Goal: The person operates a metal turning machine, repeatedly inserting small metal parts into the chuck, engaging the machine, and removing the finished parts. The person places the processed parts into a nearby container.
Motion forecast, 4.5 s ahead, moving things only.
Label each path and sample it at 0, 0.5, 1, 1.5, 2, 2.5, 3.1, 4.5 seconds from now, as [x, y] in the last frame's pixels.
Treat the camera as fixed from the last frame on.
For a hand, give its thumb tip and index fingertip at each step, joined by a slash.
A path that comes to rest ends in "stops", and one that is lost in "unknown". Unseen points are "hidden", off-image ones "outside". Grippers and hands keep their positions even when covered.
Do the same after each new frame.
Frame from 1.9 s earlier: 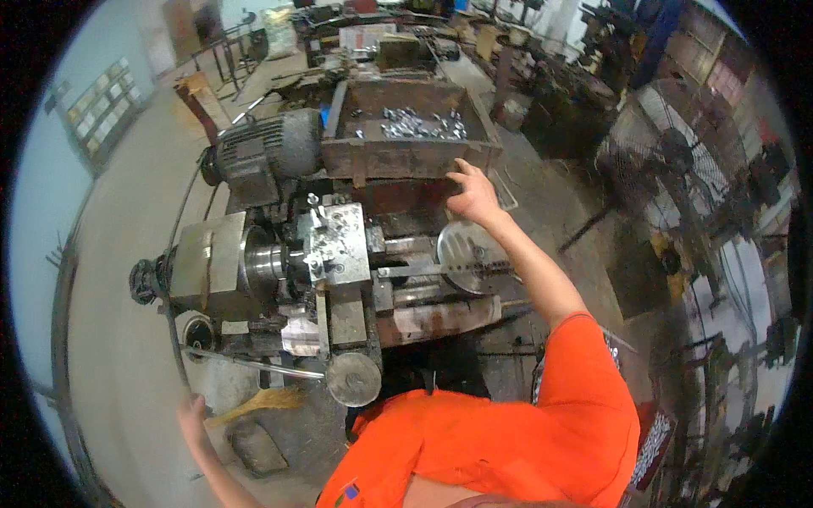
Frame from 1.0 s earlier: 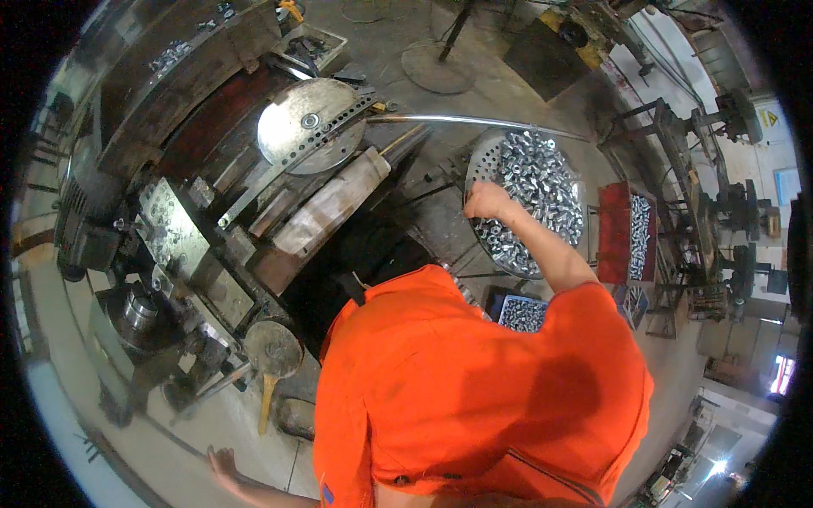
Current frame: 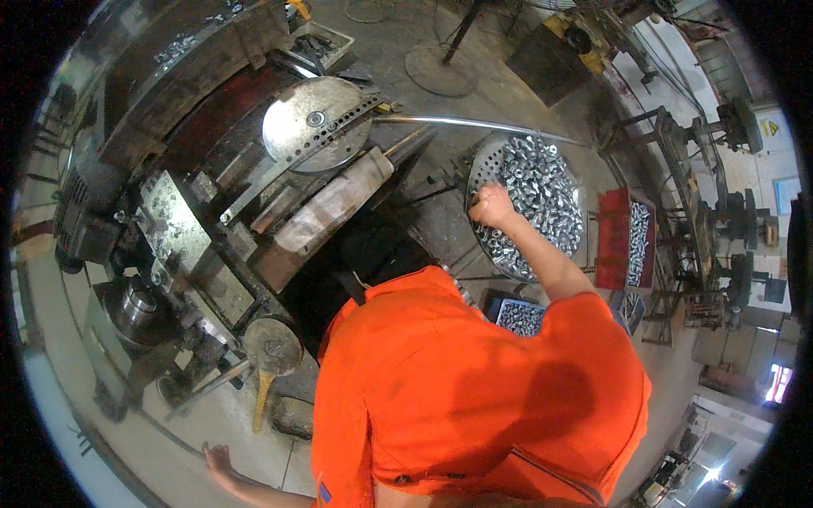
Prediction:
long bent steel chuck lever: [169, 432] [175, 436] [189, 440] [197, 445] [198, 444] [173, 446] stops
steel feed lever with large disc: [480, 124] [480, 124] [480, 124] hidden hidden hidden [485, 124] [459, 154]
small shiny metal fitting: [475, 199] [446, 143] [160, 256] [155, 276] [149, 272] [155, 277] stops
left hand: [204, 448]/[206, 442] [207, 446]/[206, 441] [239, 456]/[238, 461] [250, 457]/[252, 466] [248, 473]/[248, 478] [212, 476]/[211, 478] [236, 383]/[229, 384] [187, 390]/[198, 392]
right hand: [477, 207]/[479, 202] [484, 160]/[454, 153] [196, 253]/[177, 260] [165, 278]/[163, 275] [142, 273]/[150, 264] [156, 235]/[150, 231] [415, 113]/[405, 100] [478, 170]/[478, 152]

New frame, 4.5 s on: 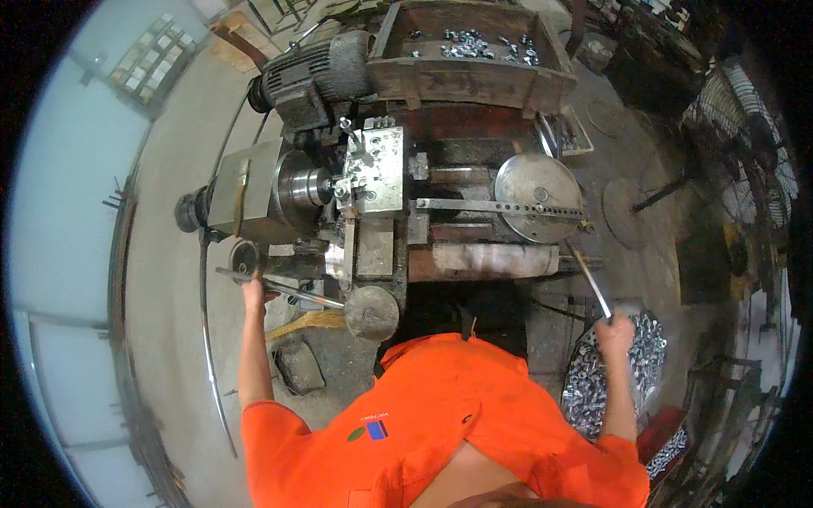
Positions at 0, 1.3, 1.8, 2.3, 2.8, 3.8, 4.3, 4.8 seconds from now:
long bent steel chuck lever: [203, 292] [203, 292] [207, 282] [204, 289] [220, 285] [209, 289] [210, 275] [211, 278]
steel feed lever with large disc: [600, 298] [637, 272] stops
left hand: [259, 267]/[264, 277] [314, 296]/[304, 300] [210, 313]/[204, 309] [206, 328]/[211, 339] [238, 329]/[237, 340] [225, 322]/[230, 318] [226, 313]/[227, 304] [225, 319]/[226, 310]
right hand: [605, 321]/[614, 308] [558, 253]/[555, 233] [340, 198]/[338, 189] [331, 199]/[336, 188] [333, 201]/[338, 188] [610, 248]/[612, 228] [584, 353]/[588, 353] [586, 353]/[591, 348]

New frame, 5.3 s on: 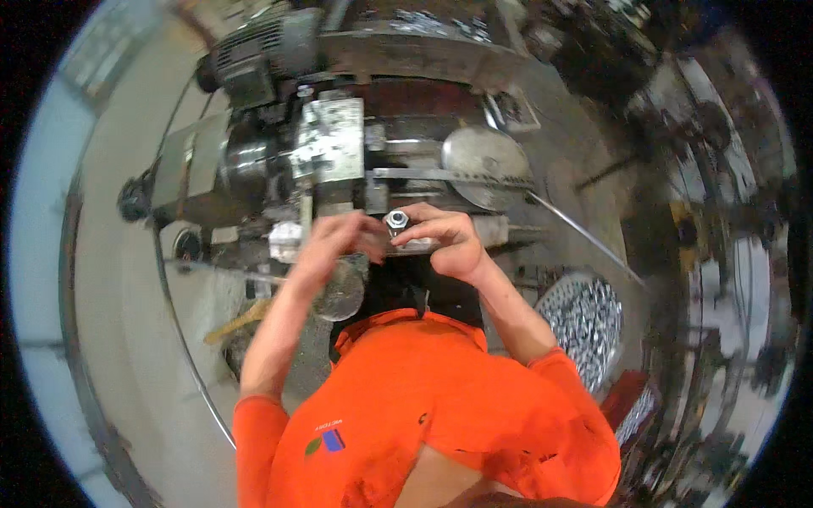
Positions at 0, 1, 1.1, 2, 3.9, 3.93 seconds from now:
steel feed lever with large disc: [587, 236] [587, 236] hidden hidden [536, 280] [534, 281]
small shiny metal fitting: [398, 220] [344, 204] [324, 191] [313, 145] [287, 164] [287, 164]
left hand: [349, 213]/[366, 226] [312, 226]/[305, 223] [278, 237]/[272, 222] [199, 355]/[195, 358] [205, 257]/[207, 257] [205, 258]/[208, 258]
right hand: [432, 260]/[402, 239] [340, 226]/[322, 228] [317, 212]/[306, 212] [281, 156]/[292, 150] [535, 305]/[540, 304] [532, 306]/[536, 305]

